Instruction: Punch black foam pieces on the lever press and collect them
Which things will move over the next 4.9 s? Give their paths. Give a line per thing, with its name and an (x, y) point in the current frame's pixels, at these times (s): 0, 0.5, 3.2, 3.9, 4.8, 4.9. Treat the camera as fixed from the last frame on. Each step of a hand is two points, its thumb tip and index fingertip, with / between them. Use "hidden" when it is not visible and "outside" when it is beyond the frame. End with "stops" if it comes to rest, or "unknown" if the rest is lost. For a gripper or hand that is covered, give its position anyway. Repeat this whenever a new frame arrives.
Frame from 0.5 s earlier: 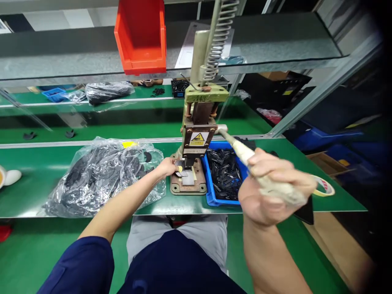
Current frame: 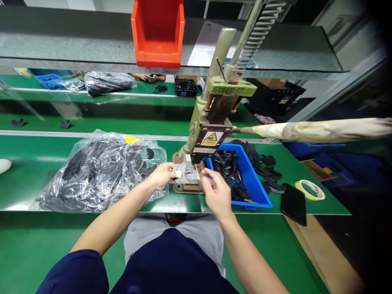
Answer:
curved black foam piece: (183, 170) (189, 189) (104, 125) stops
left hand: (185, 175)/(178, 172) (193, 191)/(187, 189) (128, 127)/(127, 129) (199, 204)/(202, 203) (190, 212)/(195, 208) (190, 212)/(196, 206)
right hand: (205, 178)/(205, 169) (195, 186)/(192, 185) (221, 178)/(229, 181) (205, 206)/(209, 204) (197, 207)/(199, 205) (199, 204)/(199, 202)

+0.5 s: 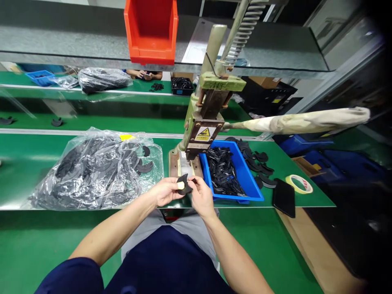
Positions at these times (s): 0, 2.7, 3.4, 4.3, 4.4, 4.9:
curved black foam piece: (184, 184) (99, 121) stops
thin black plastic strip: hidden hidden (197, 197) (192, 199) (192, 197) (194, 206)
left hand: (187, 185)/(182, 184) (123, 124)/(122, 125) (193, 197)/(196, 196) (184, 205)/(190, 202) (184, 206)/(190, 199) (190, 202)/(192, 205)
right hand: (190, 181)/(187, 180) (215, 173)/(223, 176) (199, 199)/(203, 198) (191, 201)/(193, 199) (193, 198)/(193, 196) (195, 200)/(192, 202)

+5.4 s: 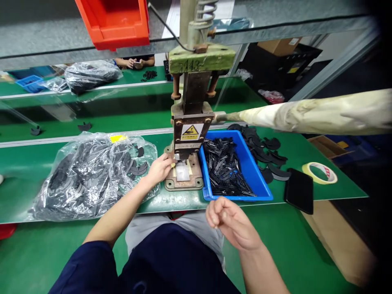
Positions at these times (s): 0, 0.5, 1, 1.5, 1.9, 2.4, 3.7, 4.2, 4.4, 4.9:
tape-wrapped press lever: (306, 115) (306, 115) (238, 164) (235, 163) (232, 163) (231, 163) (226, 163) (227, 164) (228, 163) (232, 162)
curved gray-faced foam piece: (140, 169) (140, 169) (140, 169) (139, 171) (139, 164) (165, 158) (171, 165) stops
left hand: (171, 163)/(176, 163) (171, 165)/(180, 164) (170, 166)/(180, 164) (140, 173)/(144, 170) (134, 167)/(135, 169) (172, 163)/(164, 159) (176, 163)/(172, 164) unknown
right hand: (222, 211)/(218, 213) (305, 182)/(305, 147) (240, 205)/(245, 214) (234, 205)/(240, 214) (230, 205)/(237, 214) (231, 205)/(237, 214) (230, 207)/(240, 213) (228, 207)/(239, 214) (232, 207)/(240, 217) (233, 206)/(241, 215)

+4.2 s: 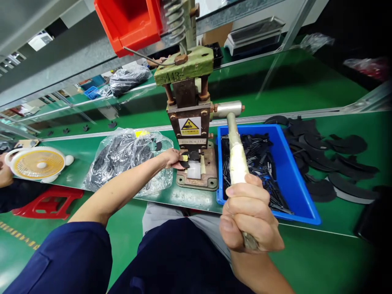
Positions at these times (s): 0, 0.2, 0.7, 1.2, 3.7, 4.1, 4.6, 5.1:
tape-wrapped press lever: (238, 165) (239, 164) (237, 163) (237, 165) (238, 164) (316, 115) (354, 93) (354, 93)
curved black foam piece: (159, 146) (159, 146) (159, 144) (160, 143) (183, 152) (180, 160) (165, 177) (161, 200)

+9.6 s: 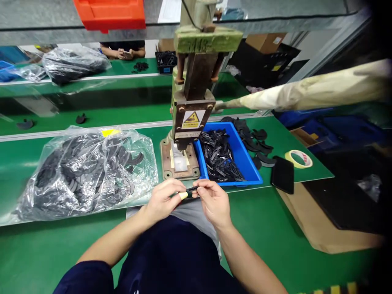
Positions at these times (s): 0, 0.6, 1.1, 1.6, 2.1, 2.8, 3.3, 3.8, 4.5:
tape-wrapped press lever: (303, 93) (303, 93) (303, 93) (303, 93) (303, 93) (303, 93) (303, 93) (231, 151) (229, 149)
thin black plastic strip: (189, 191) (188, 197) (184, 195) (180, 188) (185, 203) (176, 152) (178, 152) (176, 153) hidden
left hand: (185, 194)/(188, 192) (182, 200)/(185, 199) (177, 199)/(181, 196) (172, 195)/(177, 192) (177, 201)/(183, 200) (171, 155)/(175, 156) (167, 156)/(177, 155) (168, 157)/(177, 156) (136, 164)/(136, 162)
right hand: (198, 188)/(198, 186) (191, 201)/(194, 197) (186, 201)/(190, 196) (181, 190)/(184, 186) (184, 197)/(184, 198) (227, 193)/(222, 198) unknown

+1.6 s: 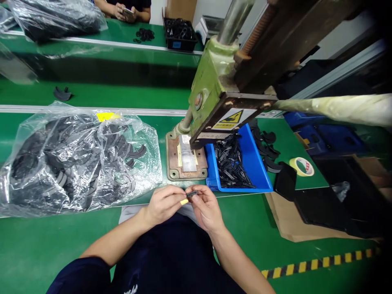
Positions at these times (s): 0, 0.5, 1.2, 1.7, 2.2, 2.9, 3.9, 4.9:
tape-wrapped press lever: (337, 108) (337, 108) (337, 108) (337, 108) (252, 156) (248, 154) (241, 155) (236, 153)
curved gray-faced foam piece: (138, 152) (138, 152) (138, 152) (138, 152) (138, 152) (139, 152) (179, 146) (177, 151)
thin black plastic strip: (192, 194) (200, 214) (186, 150) (188, 150) (186, 151) hidden hidden hidden
left hand: (183, 202)/(190, 199) (192, 214)/(200, 213) (180, 153)/(183, 153) (176, 154)/(186, 153) (176, 155)/(186, 154) (137, 158)/(137, 156) (186, 153)/(179, 150) (179, 154)/(177, 151)
right hand: (194, 196)/(195, 191) (200, 208)/(195, 204) (253, 209)/(242, 211) unknown

